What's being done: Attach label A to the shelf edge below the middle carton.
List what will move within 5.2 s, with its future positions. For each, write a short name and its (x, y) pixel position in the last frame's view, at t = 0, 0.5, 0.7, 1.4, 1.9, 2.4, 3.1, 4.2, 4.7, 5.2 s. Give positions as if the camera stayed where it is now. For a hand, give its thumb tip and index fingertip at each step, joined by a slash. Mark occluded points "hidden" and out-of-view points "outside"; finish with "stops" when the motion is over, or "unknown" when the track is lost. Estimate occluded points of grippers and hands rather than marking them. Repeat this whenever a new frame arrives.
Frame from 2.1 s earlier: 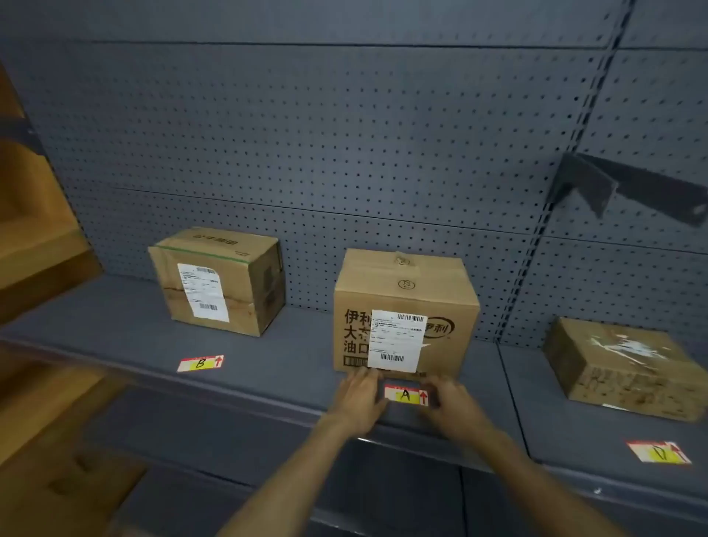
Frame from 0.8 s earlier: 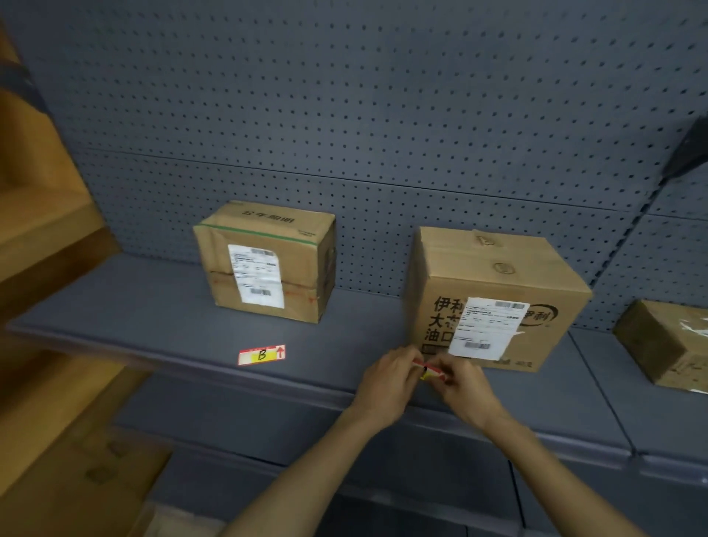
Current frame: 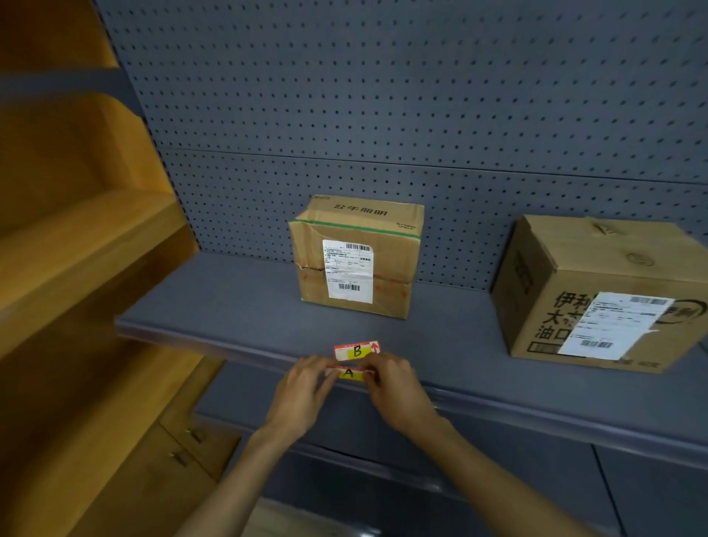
red and yellow label A: (348, 373) (338, 378) (332, 376) (333, 379) (334, 381) (336, 377) (342, 378) stops
red and yellow label B: (357, 350) (357, 350) (357, 350) (357, 350) (357, 350) (357, 350) (357, 351) (358, 350) (359, 347) (391, 342)
left hand: (337, 372)/(342, 365) (322, 378)/(327, 373) (316, 375)/(319, 371) (316, 384)/(317, 372) (316, 384)/(316, 373) (315, 377)/(317, 369) (338, 344)/(336, 335) (361, 349)/(352, 337) (358, 349)/(352, 339) (385, 337)/(391, 333)
right hand: (369, 372)/(360, 370) (356, 377)/(353, 377) (353, 378)/(350, 378) (354, 383)/(349, 381) (356, 389)/(355, 386) (359, 381)/(359, 378) (375, 356)/(375, 339) (372, 349)/(369, 332) (372, 349)/(367, 336) (414, 338)/(400, 335)

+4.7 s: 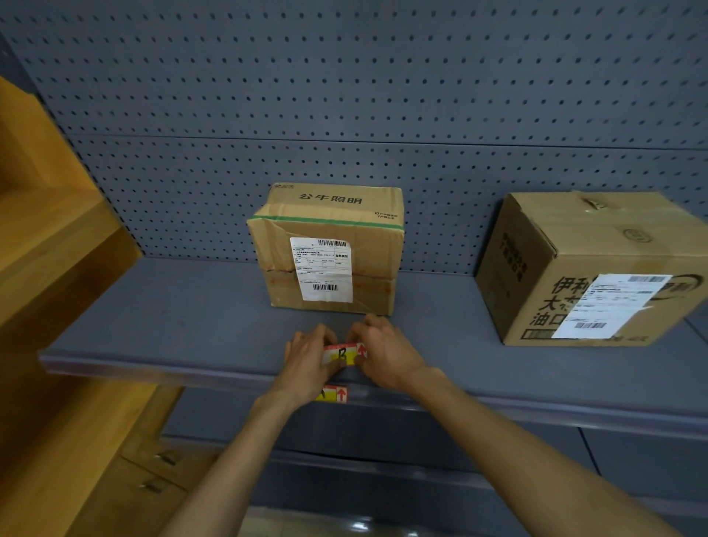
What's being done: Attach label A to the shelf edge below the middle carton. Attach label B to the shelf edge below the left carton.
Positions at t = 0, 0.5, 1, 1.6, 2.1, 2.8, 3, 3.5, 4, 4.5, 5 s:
red and yellow label B: (343, 353) (380, 346) (504, 369) (628, 411) (614, 412) (606, 414) (604, 416) (603, 420) (611, 409) (603, 418) (597, 419)
left hand: (343, 357)/(335, 347) (372, 343)/(379, 337) (479, 362)/(494, 361) (609, 406)/(617, 407) (596, 411)/(601, 409) (588, 412)/(589, 410) (586, 416)/(586, 411) (588, 422)/(587, 414) (601, 409)/(597, 414) (597, 416)/(591, 415) (587, 426)/(585, 411)
right hand: (358, 356)/(352, 341) (405, 341)/(389, 339) (529, 366)/(519, 362) (663, 409)/(652, 406) (653, 412)/(644, 410) (648, 413)/(643, 413) (646, 418)/(642, 418) (643, 431)/(644, 427) (648, 414)/(651, 414) (644, 423)/(638, 420) (639, 429)/(635, 427)

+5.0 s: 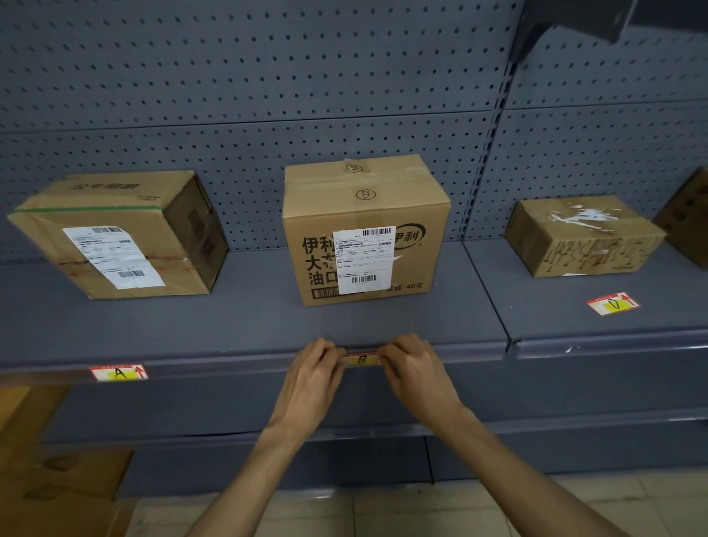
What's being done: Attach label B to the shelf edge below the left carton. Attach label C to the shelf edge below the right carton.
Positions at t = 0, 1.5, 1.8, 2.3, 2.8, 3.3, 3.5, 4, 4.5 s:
left hand: (342, 365)/(343, 353) (416, 391)/(410, 401) (516, 417)/(520, 421) (701, 451)/(686, 433) outside outside outside outside outside
right hand: (388, 361)/(384, 359) (470, 404)/(469, 385) (569, 428)/(565, 407) outside outside outside outside outside outside

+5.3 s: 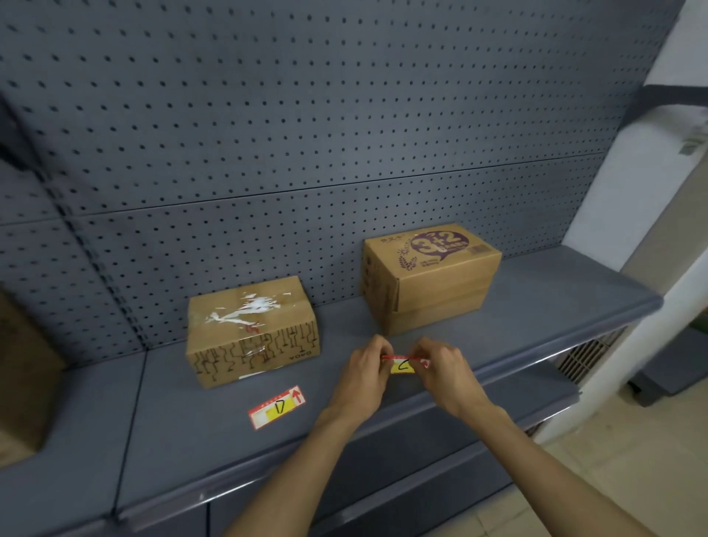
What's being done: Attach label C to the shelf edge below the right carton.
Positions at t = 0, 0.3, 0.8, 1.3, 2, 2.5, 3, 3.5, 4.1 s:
red and yellow label C: (404, 364) (351, 387) (281, 446) (279, 453) (285, 448) (278, 449) (273, 452) (278, 460) (281, 461)
left hand: (391, 360)/(391, 360) (338, 385)/(336, 386) (263, 451)/(266, 449) (256, 497)/(253, 451) (247, 525)/(252, 472) (246, 478)/(247, 445) (243, 478)/(250, 447) (248, 484)/(258, 462) (252, 491)/(259, 462)
right hand: (415, 362)/(414, 362) (367, 388)/(362, 386) (294, 443)/(287, 446) (295, 452)/(291, 450) (297, 451)/(294, 446) (291, 447)/(282, 440) (285, 448)/(281, 442) (293, 457)/(288, 453) (302, 461)/(291, 454)

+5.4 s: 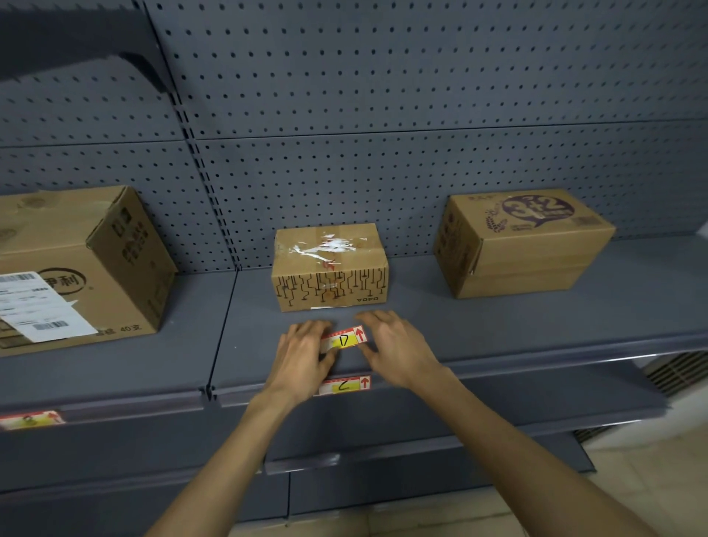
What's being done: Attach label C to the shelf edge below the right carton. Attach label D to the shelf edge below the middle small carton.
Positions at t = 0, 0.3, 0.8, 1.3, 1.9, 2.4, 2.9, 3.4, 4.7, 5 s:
red and yellow label D: (343, 339) (344, 338) (345, 338) (353, 338) (477, 343) (544, 349) (554, 350) (551, 347) (555, 351) (557, 350)
left hand: (335, 347)/(332, 323) (334, 349)/(336, 322) (334, 349)/(339, 321) (344, 337)/(349, 337) (465, 345)/(475, 343) (529, 355)/(545, 347) (531, 363)/(543, 346) (504, 396)/(527, 355) (492, 431)/(501, 372) (485, 419)/(496, 368)
right hand: (363, 343)/(359, 312) (360, 340)/(354, 306) (362, 340)/(355, 314) (361, 335)/(360, 331) (483, 341)/(480, 342) (552, 349)/(545, 346) (564, 349)/(559, 346) (568, 345)/(561, 343) (572, 349)/(567, 347) (574, 349)/(567, 347)

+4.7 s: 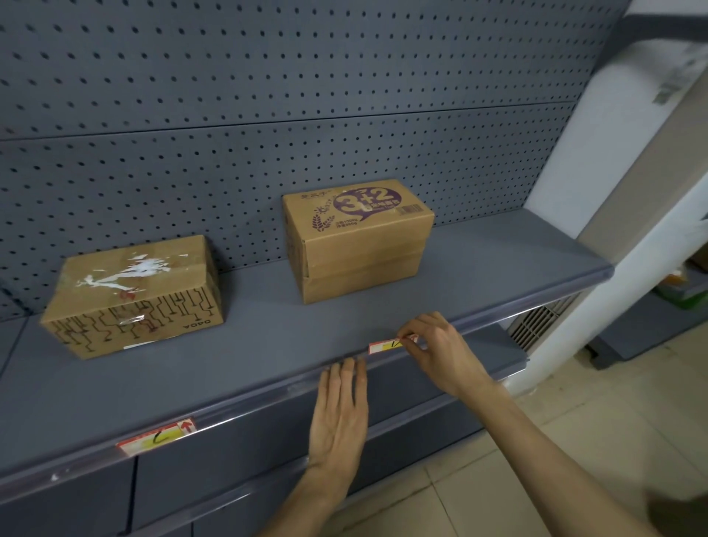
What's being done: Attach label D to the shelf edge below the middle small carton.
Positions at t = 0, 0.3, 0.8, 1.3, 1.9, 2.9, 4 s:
left hand: (339, 442)/(346, 376) (334, 430)/(341, 373) (331, 415)/(343, 369) (330, 417)/(340, 372) (340, 422)/(350, 366) (332, 457)/(349, 371) (337, 440)/(355, 361)
right hand: (405, 339)/(400, 338) (405, 339)/(400, 338) (405, 338)/(402, 337) (404, 347)/(403, 346) (405, 347)/(404, 351) (398, 341)/(399, 344) (399, 354)/(397, 351)

